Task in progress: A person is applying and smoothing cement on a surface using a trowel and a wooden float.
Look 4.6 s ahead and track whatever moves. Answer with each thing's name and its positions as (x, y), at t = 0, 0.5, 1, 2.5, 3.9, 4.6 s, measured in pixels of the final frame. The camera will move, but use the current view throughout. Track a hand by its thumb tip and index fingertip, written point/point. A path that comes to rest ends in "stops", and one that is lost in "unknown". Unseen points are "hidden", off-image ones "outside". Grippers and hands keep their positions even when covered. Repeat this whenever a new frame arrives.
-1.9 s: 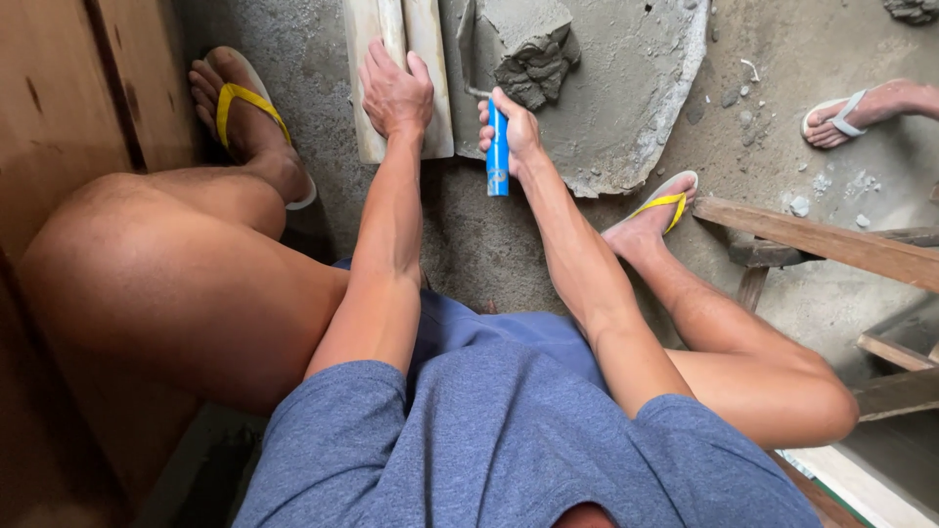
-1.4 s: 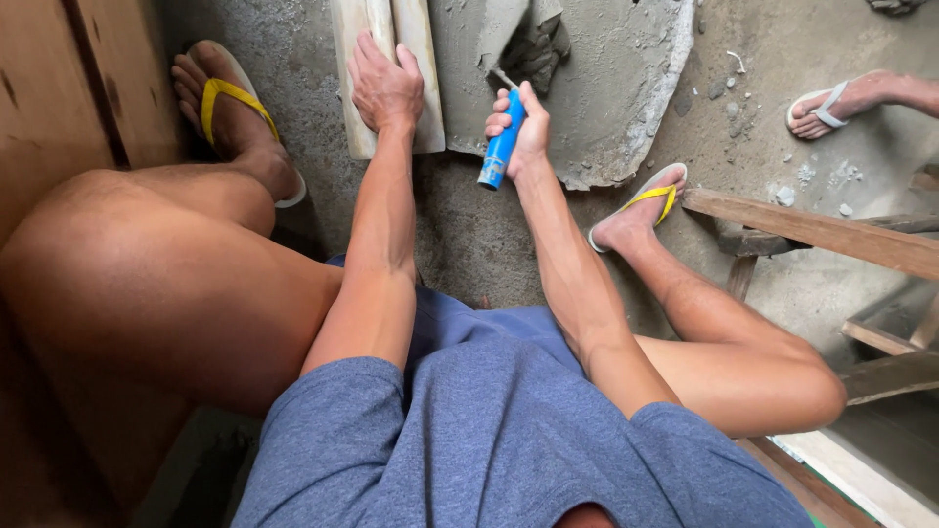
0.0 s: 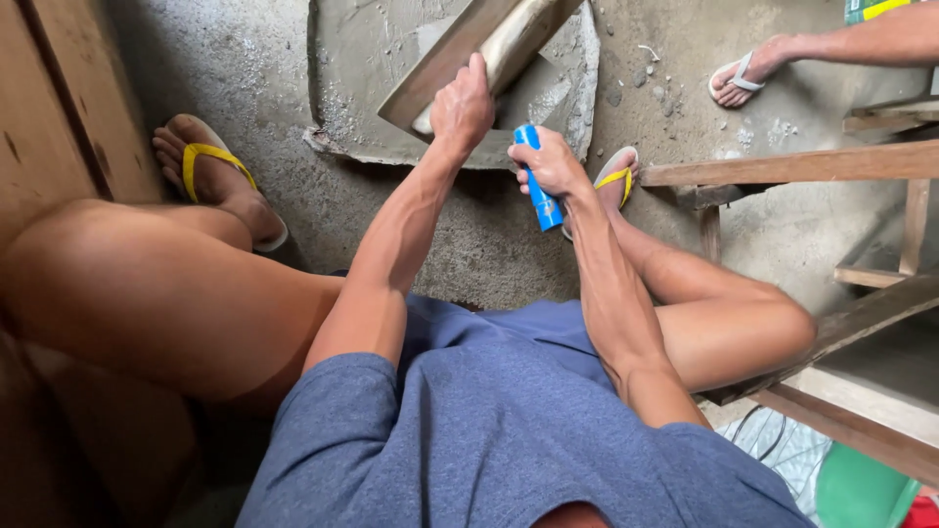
rectangular float with wooden handle: (484, 54) (467, 57) (473, 58) (401, 45) (353, 31) (335, 4)
blue-handled trowel: (528, 123) (569, 125) (510, 139) (535, 96) (500, 97) (512, 81)
left hand: (478, 81)/(474, 70) (454, 34)/(455, 52) (455, 51)/(474, 62) (402, 67)/(394, 60) (355, 34)/(352, 33) (364, 38)/(350, 29)
right hand: (508, 153)/(521, 151) (542, 153)/(555, 145) (483, 179)/(498, 163) (513, 144)/(530, 130) (479, 127)/(487, 126) (489, 107)/(501, 105)

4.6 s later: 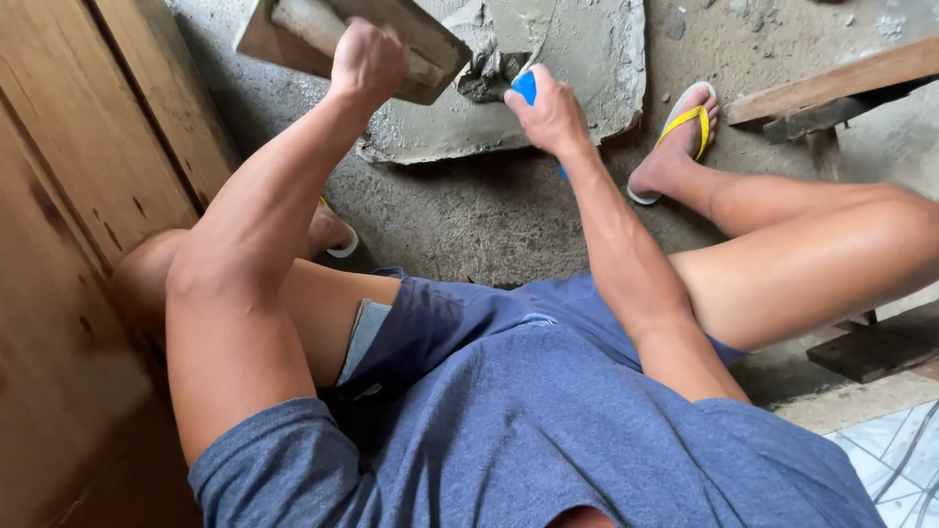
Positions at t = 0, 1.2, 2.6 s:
blue-handled trowel: (531, 62) (526, 72) (511, 79)
right hand: (510, 95)/(525, 89) (515, 125)/(532, 99) (501, 131)/(518, 109)

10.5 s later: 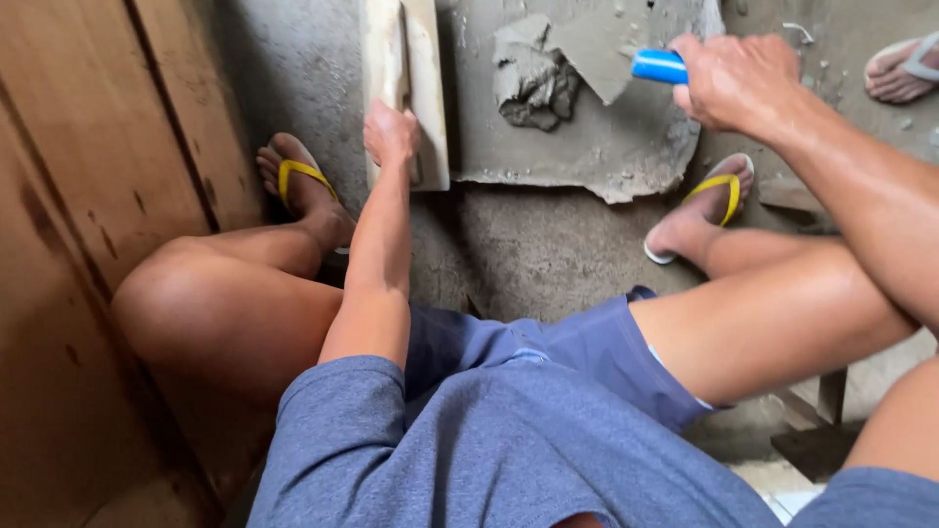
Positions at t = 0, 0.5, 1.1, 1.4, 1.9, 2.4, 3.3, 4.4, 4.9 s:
rectangular float with wooden handle: (402, 85) (410, 92) (410, 93) (410, 93) (410, 93) (409, 92) (410, 85) (408, 71) outside
blue-handled trowel: (622, 59) (606, 43) (614, 53) (608, 57) (613, 50) (608, 67) (633, 53) (641, 72) (638, 110)
left hand: (403, 114)/(389, 115) (408, 105)/(396, 109) (406, 106)/(396, 107) (406, 105)/(397, 108) (406, 106)/(398, 108) (404, 104)/(395, 106) (406, 104)/(396, 106) (420, 102)/(407, 102) (471, 50)/(459, 31)
right hand: (681, 91)/(687, 59) (665, 59)/(694, 42) (669, 65)/(688, 63) (662, 69)/(678, 49) (671, 72)/(689, 59) (669, 72)/(695, 60) (687, 70)/(703, 83) (679, 90)/(707, 60) (624, 141)/(636, 157)

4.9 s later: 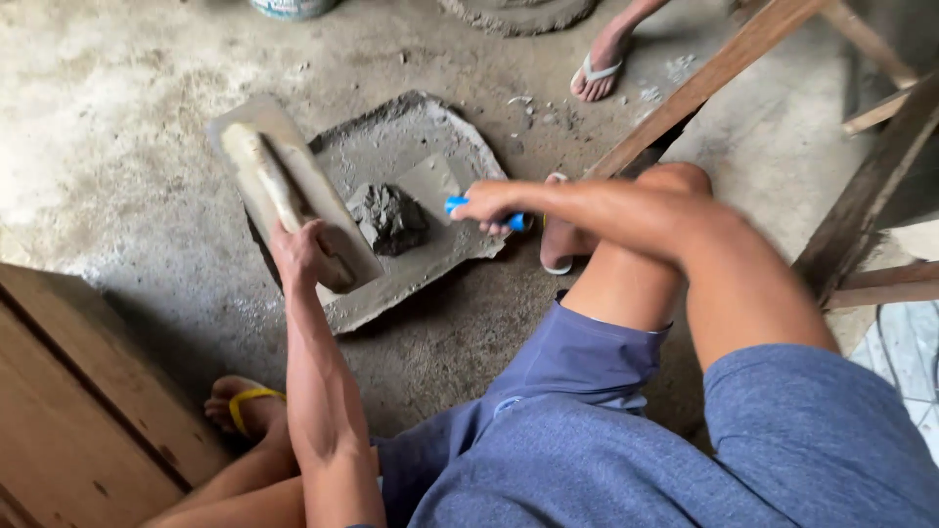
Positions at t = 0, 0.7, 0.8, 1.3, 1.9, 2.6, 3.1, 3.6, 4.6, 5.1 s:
rectangular float with wooden handle: (293, 195) (382, 198) (386, 197) (343, 189) (399, 184) (341, 207) (364, 225) (394, 237) (358, 262) (348, 252)
blue-handled trowel: (445, 195) (428, 234) (429, 236) (443, 233) (444, 223) (467, 202) (437, 242) (438, 244) (441, 218) (443, 231)
left hand: (317, 232)/(303, 227) (392, 244)/(376, 232) (397, 245)/(380, 233) (363, 229)/(346, 220) (397, 227)/(393, 216) (358, 229)/(344, 224) (349, 235)/(369, 232) (371, 241)/(393, 247) (343, 258)/(356, 269) (335, 248)/(346, 259)
right hand: (451, 216)/(470, 220) (417, 255)/(426, 254) (418, 259)/(426, 257) (443, 269)/(456, 269) (472, 249)/(470, 238) (482, 242)/(496, 231) (441, 291)/(448, 271) (440, 276)/(448, 256) (446, 259)/(453, 241) (453, 263)/(460, 246)

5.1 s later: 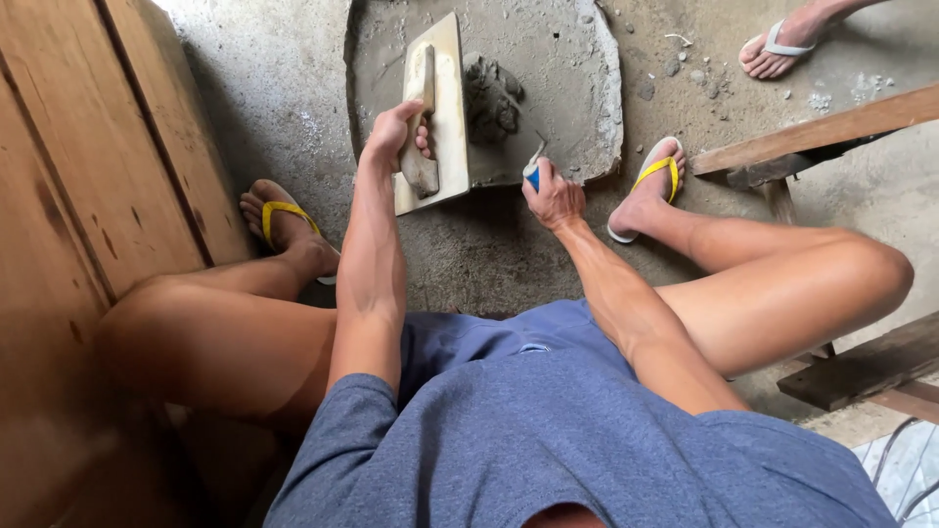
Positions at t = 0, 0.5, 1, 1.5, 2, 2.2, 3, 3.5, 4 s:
rectangular float with wooden handle: (431, 114) (444, 97) (424, 85) (408, 84) (440, 95) (424, 85) (437, 93) (422, 84) (464, 112)
blue-handled trowel: (531, 141) (519, 137) (519, 145) (511, 147) (540, 111) (536, 123) (554, 115) (522, 143) (576, 115)
left hand: (421, 103)/(425, 121) (433, 87)/(437, 106) (403, 79)/(411, 93) (389, 71)/(398, 89) (429, 90)/(430, 111) (423, 85)/(421, 99) (453, 92)/(444, 100) (436, 87)/(424, 92) (468, 120)/(455, 128)
right hand: (524, 178)/(539, 164) (515, 178)/(531, 162) (514, 180)/(530, 165) (516, 185)/(526, 159) (533, 152)/(546, 138) (531, 163)/(543, 145) (551, 160)/(562, 144) (532, 181)/(541, 160) (564, 154)/(577, 139)

